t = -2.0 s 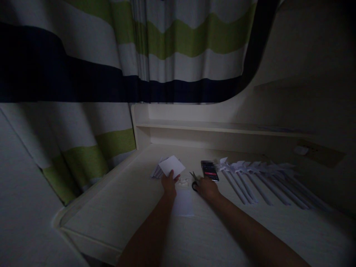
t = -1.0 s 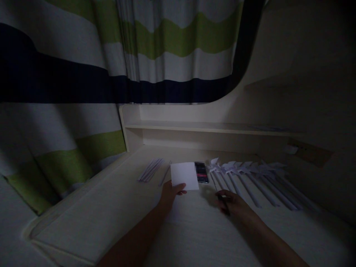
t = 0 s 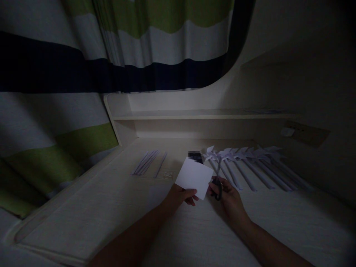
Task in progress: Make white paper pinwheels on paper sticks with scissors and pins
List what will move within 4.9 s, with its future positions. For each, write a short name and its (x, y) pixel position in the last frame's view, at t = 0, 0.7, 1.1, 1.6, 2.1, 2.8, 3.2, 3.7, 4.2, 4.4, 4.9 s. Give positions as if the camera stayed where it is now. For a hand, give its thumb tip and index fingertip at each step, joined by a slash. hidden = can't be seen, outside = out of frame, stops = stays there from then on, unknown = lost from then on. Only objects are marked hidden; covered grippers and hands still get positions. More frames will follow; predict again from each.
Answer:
white paper square: (194, 177) (179, 167) (178, 166) (179, 167) (179, 167) (179, 167) (179, 166) (179, 166) (182, 169) stops
black-handled scissors: (217, 182) (201, 195) stops
left hand: (197, 190)/(197, 191) (184, 177)/(186, 178) (184, 177)/(187, 179) (184, 178)/(187, 178) (184, 178)/(187, 181) (184, 178)/(188, 180) (184, 178)/(187, 180) (185, 178)/(187, 182) (187, 180)/(190, 185) stops
right hand: (211, 184)/(212, 178) (199, 199)/(194, 197) stops

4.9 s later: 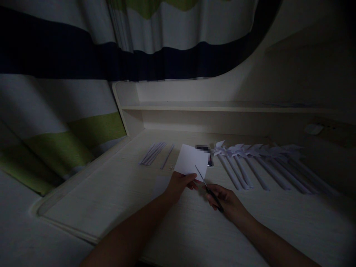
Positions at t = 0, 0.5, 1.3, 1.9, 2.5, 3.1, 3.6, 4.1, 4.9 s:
white paper square: (192, 162) (192, 163) (192, 163) (192, 163) (187, 161) (207, 190) (213, 175) (205, 170) (189, 157)
black-handled scissors: (208, 188) (207, 189) (207, 189) (207, 189) (206, 192) (229, 177) (235, 176) (227, 179) (210, 192)
left hand: (197, 174)/(199, 179) (193, 170)/(193, 171) (193, 170)/(193, 170) (194, 170)/(193, 169) (189, 166)/(189, 167) (199, 194)/(202, 186) (200, 179)/(203, 177) (204, 179)/(205, 186) (196, 172)/(196, 173)
right hand: (206, 195)/(203, 190) (206, 196)/(203, 190) (205, 197)/(202, 190) (205, 197)/(203, 191) (204, 198)/(201, 192) (224, 180)/(220, 174) (225, 179)/(228, 172) (219, 182)/(220, 175) (204, 199)/(202, 192)

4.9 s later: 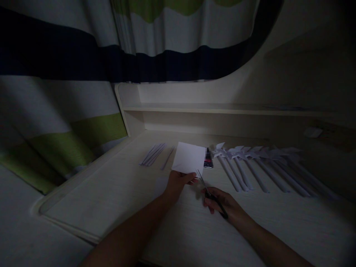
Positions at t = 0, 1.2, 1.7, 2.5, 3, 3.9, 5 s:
white paper square: (189, 159) (191, 161) stops
left hand: (196, 174)/(196, 175) (199, 177)/(196, 177) (198, 176)/(195, 175) (200, 179)/(197, 179) (202, 180)/(199, 180) (202, 180)/(199, 181) (191, 169)/(192, 171)

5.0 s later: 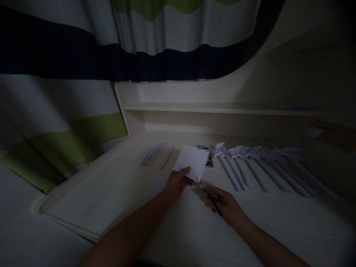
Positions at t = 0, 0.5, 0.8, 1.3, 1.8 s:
white paper square: (191, 162) (211, 197) (208, 193) (214, 180) (206, 178)
black-handled scissors: (210, 197) (230, 181) (230, 180) (237, 176) (232, 181)
left hand: (191, 169)/(191, 170) (201, 197)/(203, 194) (200, 192)/(200, 193) (200, 181)/(201, 179) (207, 189)/(207, 189)
right hand: (203, 199)/(203, 191) (221, 184)/(221, 177) (220, 187)/(221, 176) (226, 180)/(229, 173) (221, 181)/(224, 175)

